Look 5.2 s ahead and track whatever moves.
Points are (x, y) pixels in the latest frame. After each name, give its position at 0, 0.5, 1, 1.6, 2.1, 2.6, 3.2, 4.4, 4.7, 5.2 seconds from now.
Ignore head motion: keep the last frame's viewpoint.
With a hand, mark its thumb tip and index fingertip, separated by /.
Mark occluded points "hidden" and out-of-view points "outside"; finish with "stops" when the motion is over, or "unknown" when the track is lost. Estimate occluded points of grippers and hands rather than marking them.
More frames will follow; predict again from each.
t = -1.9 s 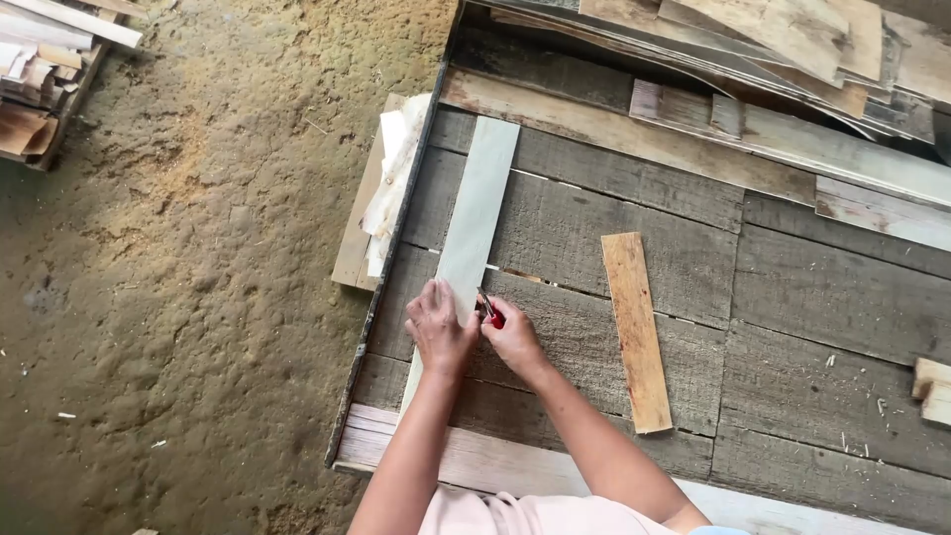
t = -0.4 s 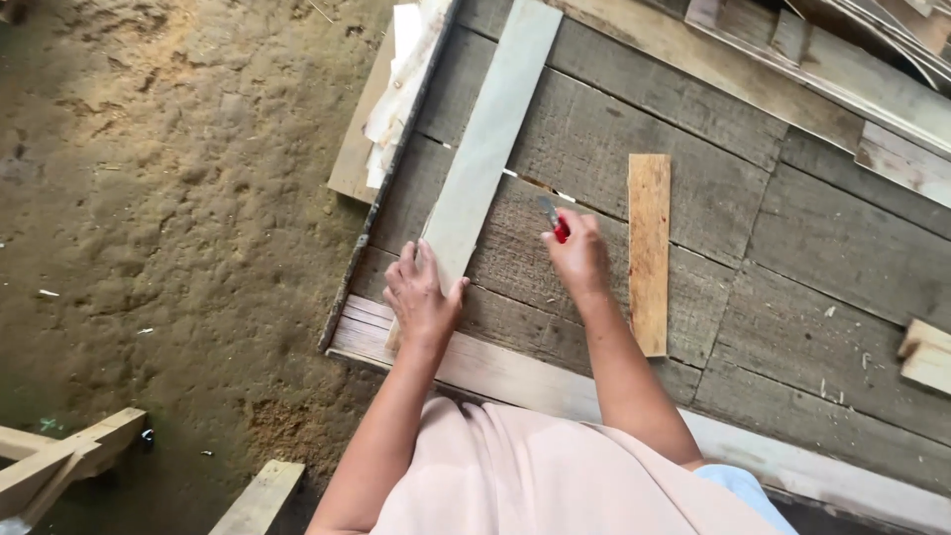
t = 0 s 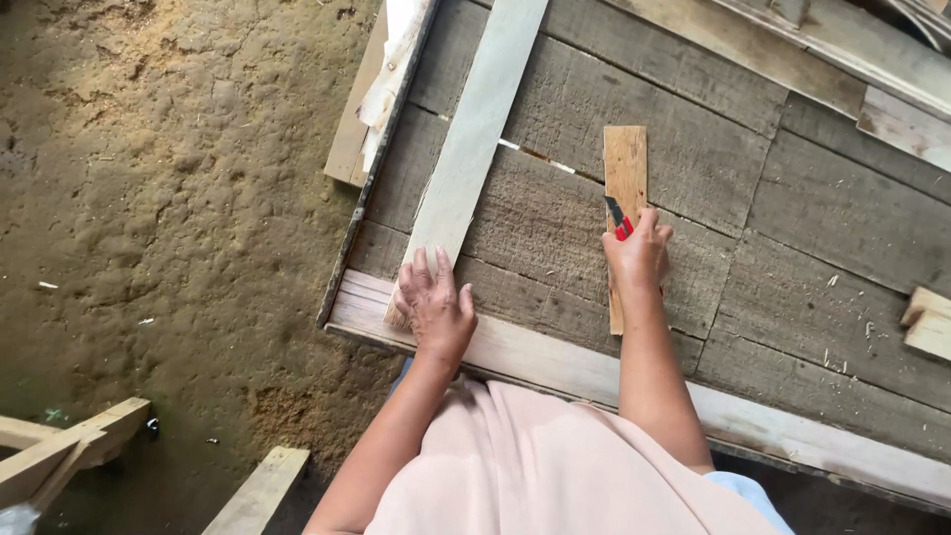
orange-brown wooden slat: (629, 226) (463, 272) (451, 329) (442, 318) stops
red utility knife: (624, 229) (491, 294) (485, 340) (482, 339) (485, 337) (486, 338) (487, 338) (489, 341) (488, 340) (466, 283)
left hand: (468, 291)/(440, 252) (423, 330)/(417, 317) (406, 339)/(399, 312) (438, 329)/(404, 305) (438, 324)/(404, 301) (438, 323)/(404, 298) (439, 321)/(404, 295) (441, 326)/(404, 298) stops
right hand: (607, 238)/(639, 218) (475, 310)/(476, 271) (465, 359)/(451, 323) (463, 356)/(448, 313) (469, 352)/(452, 312) (472, 350)/(453, 311) (474, 351)/(454, 311) (472, 353)/(456, 312) (471, 353)/(455, 312) (457, 297)/(451, 280)

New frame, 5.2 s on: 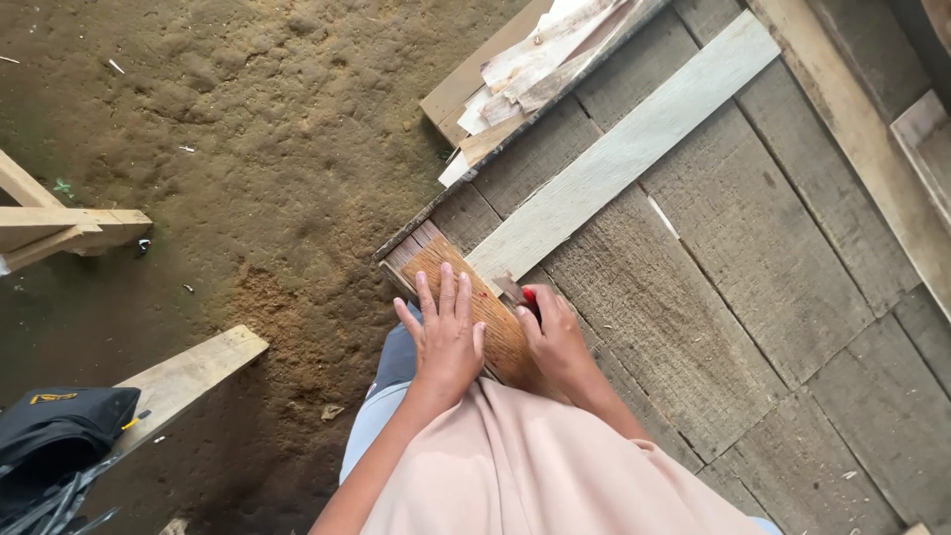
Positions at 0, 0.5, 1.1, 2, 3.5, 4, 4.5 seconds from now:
red utility knife: (535, 302) (496, 287) hidden hidden hidden hidden hidden
left hand: (482, 328)/(464, 279) (488, 322)/(465, 277) (467, 301)/(466, 272) (489, 328)/(465, 278) (479, 308)/(464, 278) (466, 297)/(464, 272) (489, 319)/(462, 280)
right hand: (520, 310)/(521, 291) (495, 295)/(500, 287) (493, 306)/(503, 300) (501, 295)/(504, 287) (503, 295)/(507, 291) (481, 293)/(494, 285) (519, 326)/(519, 324)

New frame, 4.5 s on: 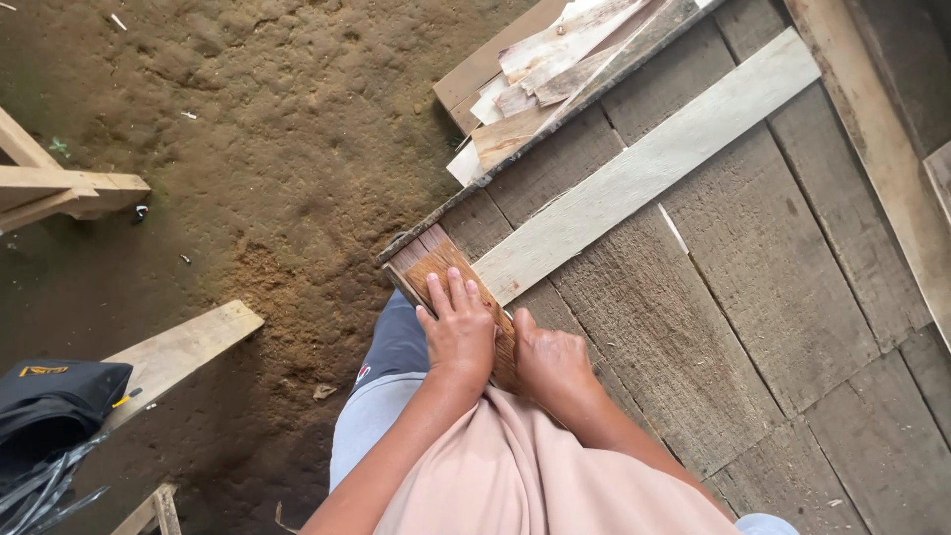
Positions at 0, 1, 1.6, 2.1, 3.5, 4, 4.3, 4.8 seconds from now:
long pale veneer strip: (632, 177) (632, 177) (632, 177) (632, 177) (632, 177) (632, 177) (632, 177) (622, 194)
orange-brown wooden slat: (489, 333) (488, 332) (488, 332) (488, 332) (496, 334) (499, 345) (565, 332) (629, 317)
left hand: (492, 329)/(467, 287) (471, 307)/(470, 282) (494, 332)/(468, 284) (480, 317)/(469, 284) (499, 333)/(469, 283) (476, 325)/(473, 288) (457, 315)/(456, 269) (490, 316)/(482, 292)
right hand: (523, 344)/(523, 341) (490, 305)/(501, 300) (522, 349)/(529, 342) (496, 302)/(502, 299) (541, 351)/(544, 346) (489, 367)/(514, 318) (584, 338)/(592, 310) (568, 308)/(581, 297)

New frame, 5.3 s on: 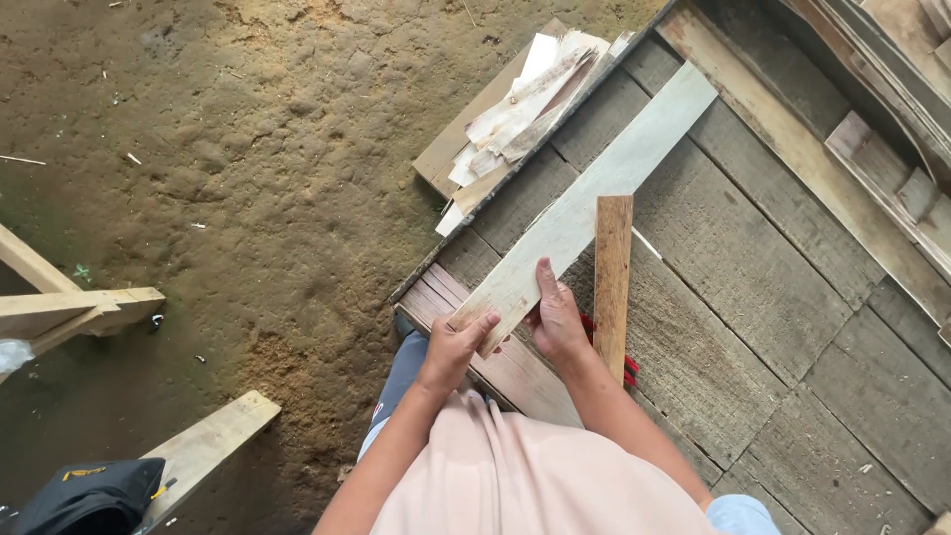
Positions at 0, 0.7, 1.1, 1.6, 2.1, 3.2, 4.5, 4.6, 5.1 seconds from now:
long pale veneer strip: (581, 208) (583, 211) (385, 174) (392, 231) (425, 244) (443, 249) (450, 242) (444, 246) (457, 258)
red utility knife: (606, 351) (606, 351) (606, 351) hidden hidden (614, 339) (692, 311) (693, 301) (708, 304)
left hand: (496, 316)/(492, 327) (485, 356)/(483, 359) (476, 263)/(468, 255) (506, 285)/(497, 271) (513, 263)/(521, 262) (524, 264)/(525, 262) (580, 302)/(602, 253) (576, 301)/(603, 251) (584, 307)/(604, 285)
right hand: (541, 259)/(524, 285) (528, 293)/(523, 295) (537, 292)/(528, 296) (643, 291)/(611, 310) (623, 295)/(610, 307) (581, 353)/(590, 324) (642, 297)/(640, 297) (646, 290)/(642, 290) (658, 305)/(661, 307)

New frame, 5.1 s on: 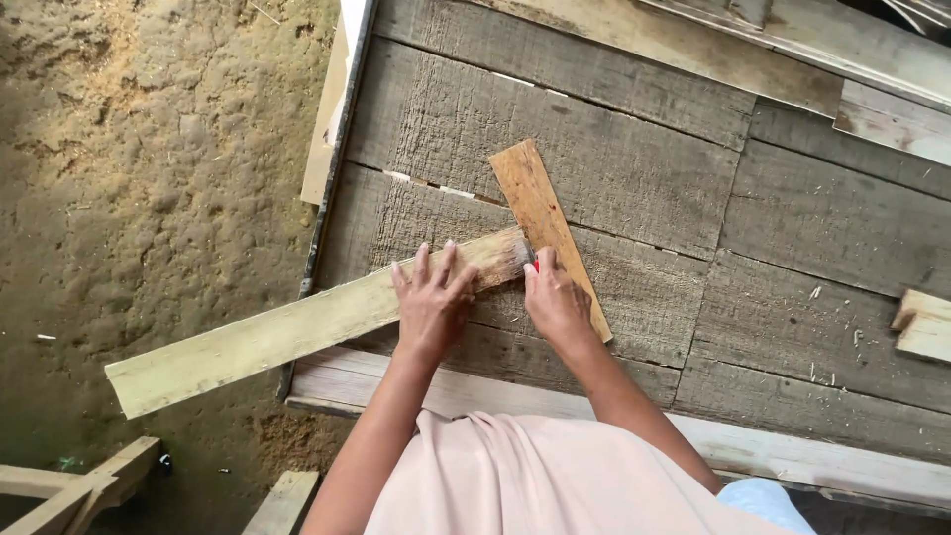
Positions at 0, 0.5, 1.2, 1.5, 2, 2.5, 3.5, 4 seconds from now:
long pale veneer strip: (324, 320) (318, 322) (313, 324) stops
red utility knife: (538, 276) (498, 270) (523, 317) (534, 346) (494, 269) (527, 323) (509, 311) (539, 305)
small brownish veneer offcut: hidden hidden hidden hidden hidden hidden (519, 266) (536, 253)
left hand: (468, 301)/(473, 272) (480, 293)/(469, 250) (482, 292)/(470, 250) (482, 291)/(470, 248) (480, 292)/(470, 250) (481, 292)/(470, 250) (490, 283)/(477, 239) (471, 301)/(460, 252)
right hand: (523, 273)/(532, 268) (492, 268)/(501, 268) (502, 286)/(512, 280) (507, 315)/(518, 312) (486, 264)/(497, 264) (502, 288)/(512, 285) (504, 313)/(511, 307) (531, 310)/(549, 296)

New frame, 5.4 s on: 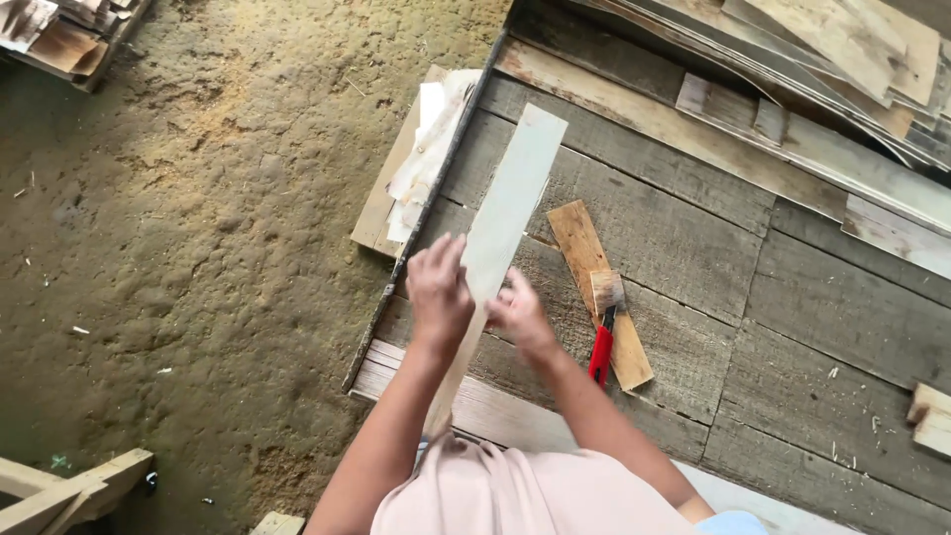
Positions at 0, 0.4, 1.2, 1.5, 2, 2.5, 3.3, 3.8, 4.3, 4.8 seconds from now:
long pale veneer strip: (490, 256) (468, 226) (456, 207) (450, 206) (452, 205) (448, 203) (450, 204) (459, 184) stops
left hand: (461, 271)/(463, 242) (474, 370)/(477, 354) (459, 386)/(459, 380) (413, 373)/(413, 367) (403, 357)/(396, 354) (428, 367)/(422, 370) (422, 354)/(422, 336) (427, 320)/(437, 275) (422, 320)/(438, 265) (424, 272)/(443, 250)
right hand: (481, 301)/(497, 264) (475, 258)/(503, 223) (449, 256)/(478, 215) (453, 254)/(474, 217) (451, 254)/(469, 220) (438, 265)/(456, 225) (436, 291)/(439, 247) (456, 211)/(471, 176) (460, 195)/(473, 164) (458, 170)/(477, 131)

